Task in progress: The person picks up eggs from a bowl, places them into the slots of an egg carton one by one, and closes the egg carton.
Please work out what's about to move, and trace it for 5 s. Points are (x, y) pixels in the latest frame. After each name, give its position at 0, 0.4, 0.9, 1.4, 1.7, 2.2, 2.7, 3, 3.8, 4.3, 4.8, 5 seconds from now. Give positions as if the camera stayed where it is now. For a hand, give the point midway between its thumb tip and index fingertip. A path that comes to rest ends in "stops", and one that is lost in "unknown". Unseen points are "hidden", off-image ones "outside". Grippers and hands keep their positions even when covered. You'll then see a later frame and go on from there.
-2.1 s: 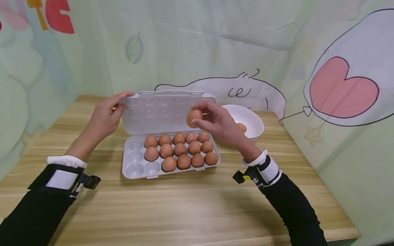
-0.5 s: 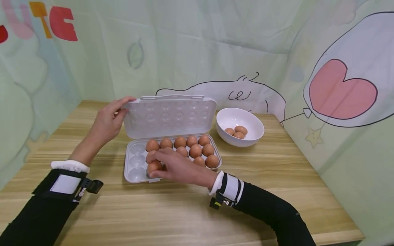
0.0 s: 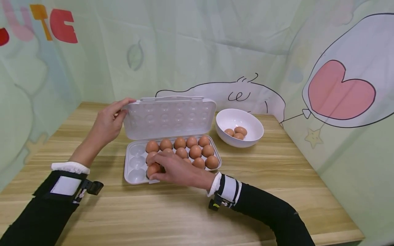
right hand: (144, 173) (144, 173) (145, 173) (145, 171) (146, 168) (167, 144) (197, 124) (214, 119) (233, 121) (229, 125) stops

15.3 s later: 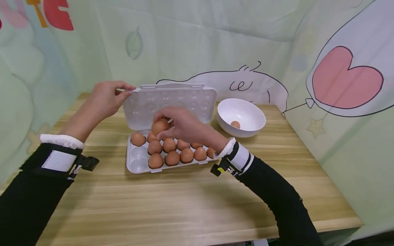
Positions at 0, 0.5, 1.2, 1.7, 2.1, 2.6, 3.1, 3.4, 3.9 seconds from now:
brown egg: hidden (141, 144) (137, 151) stops

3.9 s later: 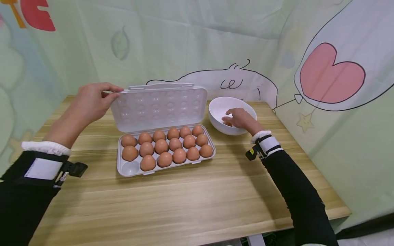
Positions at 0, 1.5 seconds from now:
brown egg: (228, 122) (237, 118)
right hand: (216, 117) (226, 122)

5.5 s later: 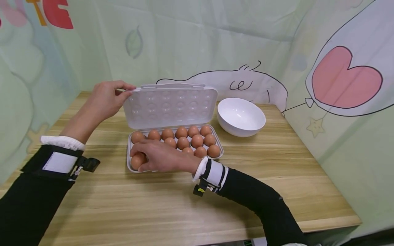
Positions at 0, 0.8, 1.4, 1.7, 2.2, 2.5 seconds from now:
right hand: (129, 164) (129, 165) (134, 158) (134, 159) (153, 131) (186, 100)

